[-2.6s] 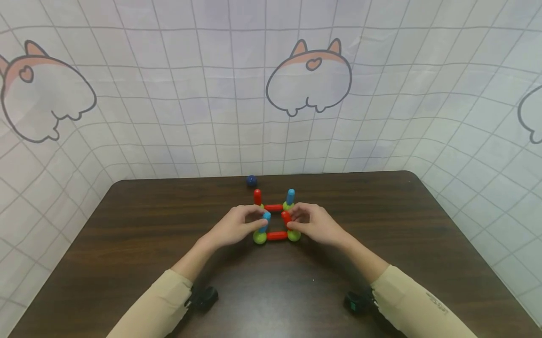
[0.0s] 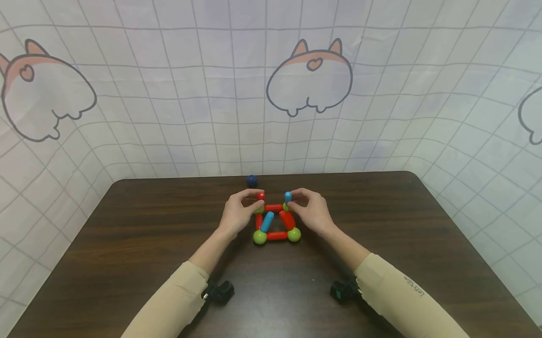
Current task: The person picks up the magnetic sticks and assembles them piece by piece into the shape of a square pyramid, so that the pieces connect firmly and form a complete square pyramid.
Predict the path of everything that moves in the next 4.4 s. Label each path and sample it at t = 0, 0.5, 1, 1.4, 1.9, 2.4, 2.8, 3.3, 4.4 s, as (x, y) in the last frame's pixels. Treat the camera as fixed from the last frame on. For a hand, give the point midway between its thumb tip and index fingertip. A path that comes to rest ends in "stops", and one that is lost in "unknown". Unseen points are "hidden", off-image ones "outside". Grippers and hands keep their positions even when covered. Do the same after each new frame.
red magnetic stick: (261, 199) (264, 203) (267, 205) stops
left hand: (264, 197) (268, 201) (271, 204) (271, 206) (271, 206) (267, 205) (270, 218) (270, 217) (252, 181)
right hand: (287, 198) (284, 202) (283, 205) (283, 206) (283, 206) (286, 204) (284, 216) (283, 216) (291, 209)

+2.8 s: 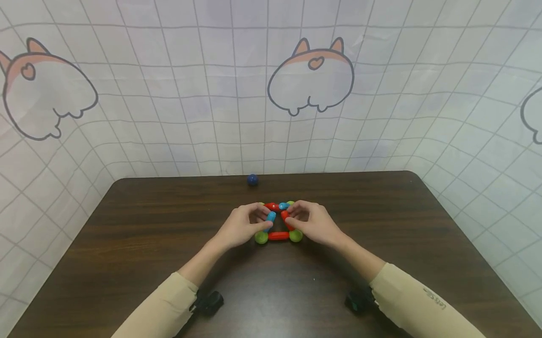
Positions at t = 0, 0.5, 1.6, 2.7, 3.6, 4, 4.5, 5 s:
dark blue magnetic ball: (252, 179) (252, 179) (252, 179) (253, 186) (262, 192) (269, 196) (275, 202) hidden
left hand: (271, 218) (271, 216) (252, 180) (257, 186) (266, 191) (273, 197) (279, 204) unknown

